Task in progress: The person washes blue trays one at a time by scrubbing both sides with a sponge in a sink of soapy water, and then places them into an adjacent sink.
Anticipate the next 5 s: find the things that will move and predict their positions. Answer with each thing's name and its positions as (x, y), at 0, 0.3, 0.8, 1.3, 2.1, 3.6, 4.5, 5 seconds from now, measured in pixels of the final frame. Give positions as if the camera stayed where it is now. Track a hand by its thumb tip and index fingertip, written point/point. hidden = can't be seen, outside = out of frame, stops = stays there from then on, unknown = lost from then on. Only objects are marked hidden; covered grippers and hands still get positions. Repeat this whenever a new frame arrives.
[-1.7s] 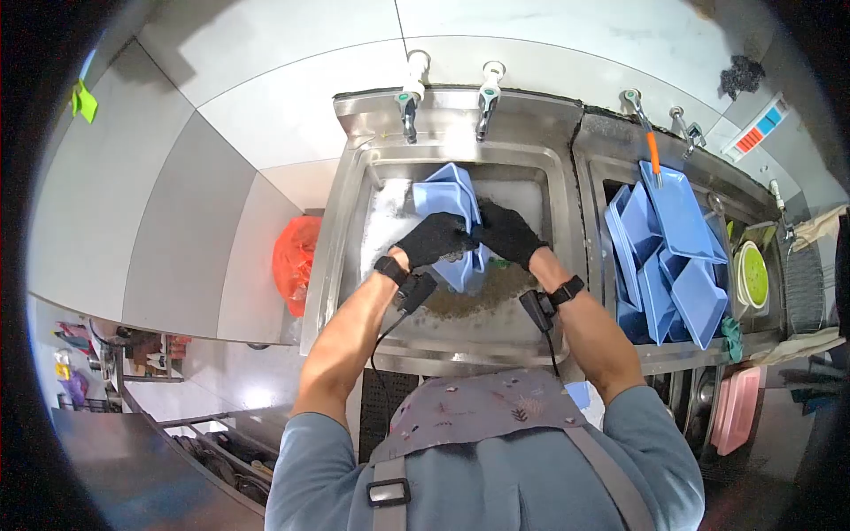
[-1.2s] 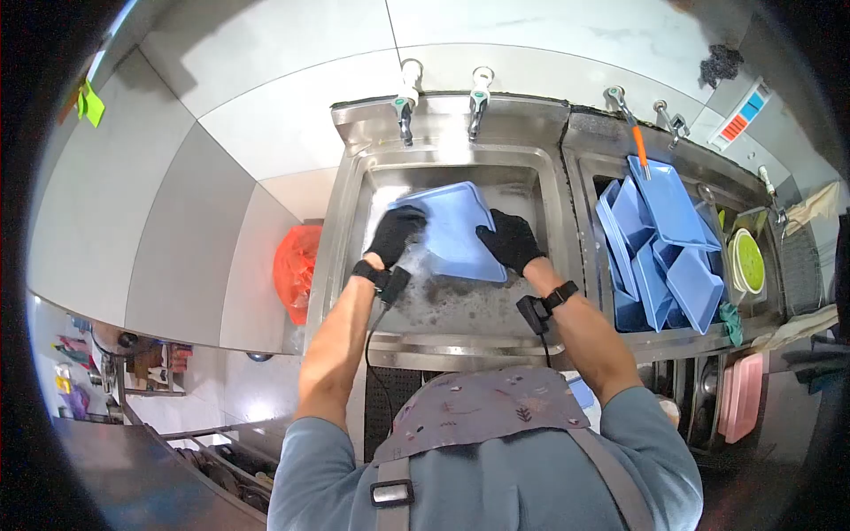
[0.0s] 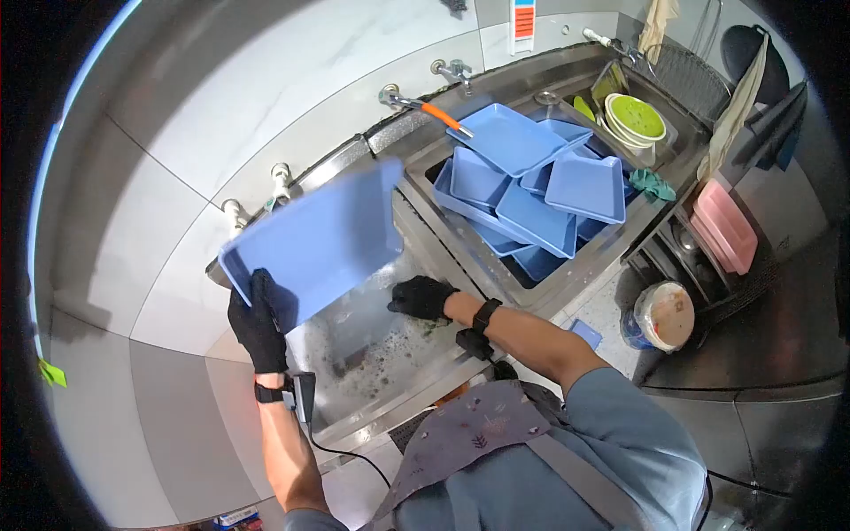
blue plastic tray: (319, 243) (380, 182) (458, 182) (464, 176) stops
green scouring cloth: hidden hidden hidden (403, 308) hidden (393, 274) (338, 320) (367, 313)
left hand: (263, 275)/(266, 278) (340, 231)/(337, 219) (429, 209)/(427, 193) (311, 306)/(312, 300) (318, 345)/(310, 345) (327, 348)/(324, 346) (337, 352)/(337, 353) (327, 355)/(325, 358)
right hand: (391, 307)/(400, 300) (403, 320)/(408, 312) (410, 322)/(407, 317) (366, 293)/(371, 288) (359, 289)/(366, 275) (361, 276)/(365, 268) (326, 325)/(327, 319) (366, 332)/(363, 328)

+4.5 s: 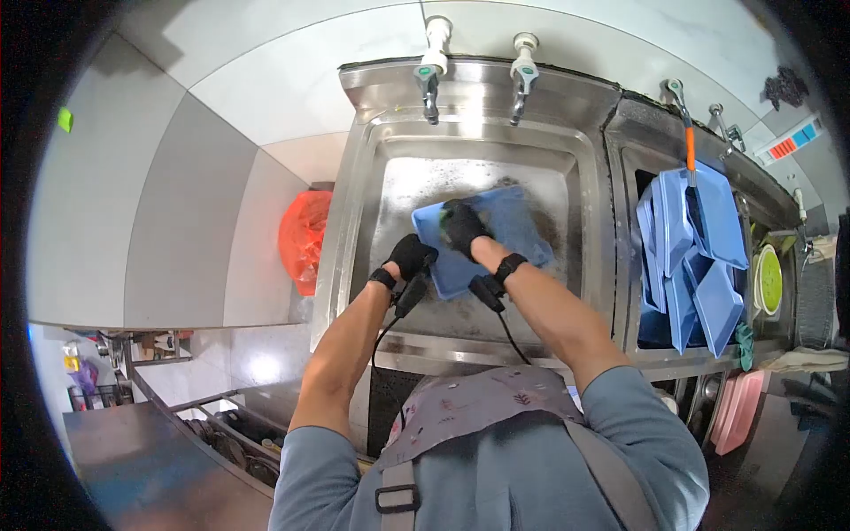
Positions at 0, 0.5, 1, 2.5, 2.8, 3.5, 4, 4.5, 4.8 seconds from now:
stack of blue plastic trays: (481, 239) (460, 238) (466, 243) (487, 225) (482, 229) (432, 231) (413, 236) (412, 244) (422, 247)
blue plastic tray: hidden hidden hidden (507, 222) (515, 223) (517, 211) (523, 219) (486, 241) (499, 212)
green scouring cloth: (456, 223) (492, 242) (513, 239) (585, 136) stops
left hand: (434, 255)/(430, 254) (421, 250)/(414, 250) (416, 249)/(417, 247) (495, 236)/(485, 209) (497, 242)/(479, 210) (395, 237)/(388, 223) (387, 240)/(373, 217) (390, 248)/(377, 233) (396, 249)/(385, 235)
right hand: (444, 221)/(446, 213) (482, 262)/(480, 254) (514, 217)/(508, 208) (495, 228)/(502, 232) (505, 221)/(516, 220) (510, 225)/(513, 202) (514, 278)/(504, 275) (486, 279)/(480, 267) (523, 238)/(516, 223)

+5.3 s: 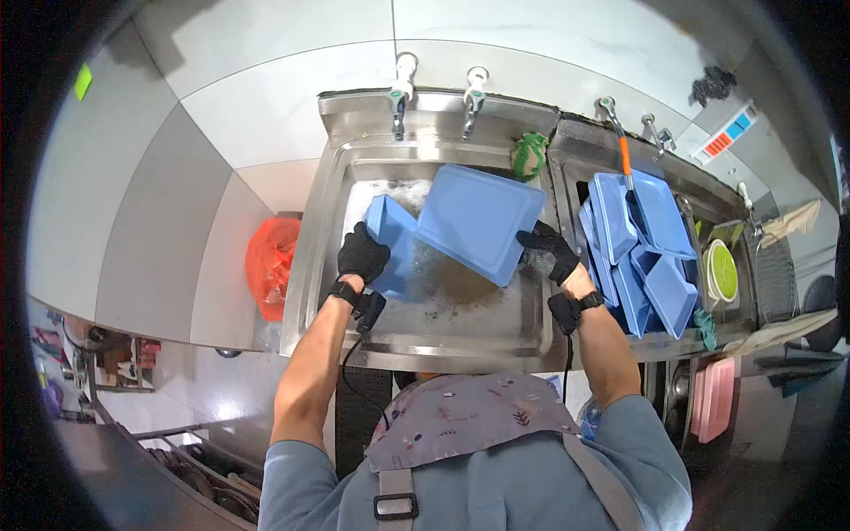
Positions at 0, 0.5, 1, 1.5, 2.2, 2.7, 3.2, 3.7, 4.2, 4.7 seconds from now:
stack of blue plastic trays: (393, 246) (439, 237) (460, 245) (466, 250) (466, 253) (469, 249) (446, 255) (395, 246) (381, 246) (379, 256)
blue plastic tray: (479, 222) (501, 217) (579, 179) (621, 233) (632, 250) stops
blue plastic tray: hidden hidden hidden hidden hidden (483, 252) (519, 234) (466, 233) (472, 234) (446, 241)
left hand: (381, 247)/(364, 230) (444, 246)/(414, 202) (459, 248)/(437, 204) (465, 250)/(439, 215) (468, 270)/(451, 229) (478, 261)/(456, 225) (416, 246)/(407, 229) (364, 249)/(354, 223) (356, 255)/(344, 229) (359, 263)/(347, 246)
right hand: (520, 234)/(512, 225) (538, 253)/(532, 238) (611, 278)/(613, 262) (629, 250)/(636, 237) (467, 251)/(466, 251) (483, 239)/(487, 243) (532, 208)/(526, 201) (443, 245)/(448, 238) (444, 293)/(443, 289) (448, 253)/(442, 237)

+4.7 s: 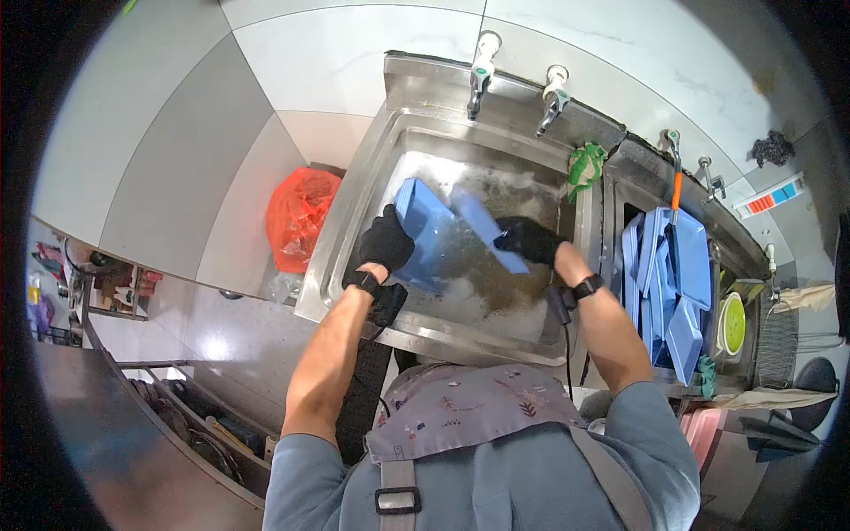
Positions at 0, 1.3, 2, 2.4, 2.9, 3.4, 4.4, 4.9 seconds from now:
stack of blue plastic trays: (422, 232) (458, 243) (500, 250) (504, 246) (508, 248) (498, 235) (487, 279) (487, 279)
blue plastic tray: (489, 231) (519, 205) (612, 208) (691, 252) (667, 294) stops
blue plastic tray: hidden hidden hidden hidden hidden (509, 243) (469, 242) (482, 236)
left hand: (400, 236)/(390, 215) (424, 242)/(409, 218) (464, 230)/(439, 208) (469, 216)/(449, 199) (477, 224)/(461, 205) (470, 235)/(462, 198) (450, 238)/(458, 229) (469, 250)/(464, 231)
right hand: (497, 246)/(492, 228) (585, 234)/(576, 219) (651, 292)/(653, 277) (707, 305)/(714, 293) (510, 251)/(509, 244) (509, 232)/(513, 235) (464, 242)/(473, 239) (470, 240)/(479, 235)

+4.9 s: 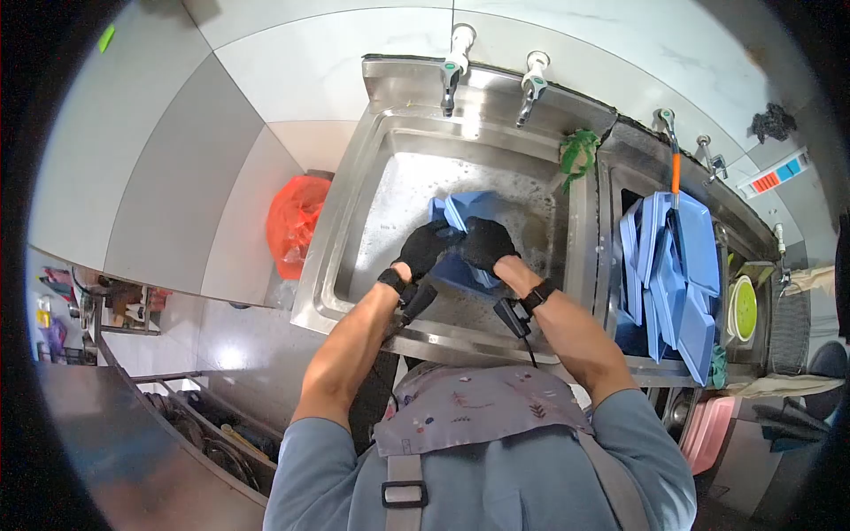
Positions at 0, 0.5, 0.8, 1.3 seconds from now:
blue plastic tray: (470, 234) (507, 199) (521, 191) (490, 220)
blue plastic tray: (458, 228) (475, 231) (475, 235) (449, 236)
left hand: (458, 249)/(453, 230) (456, 244)/(461, 236) (454, 238)/(459, 233) (434, 238)/(433, 230)
right hand: (457, 239)/(468, 233) (518, 205)/(513, 190) (550, 191)/(541, 170) (494, 228)/(497, 213)

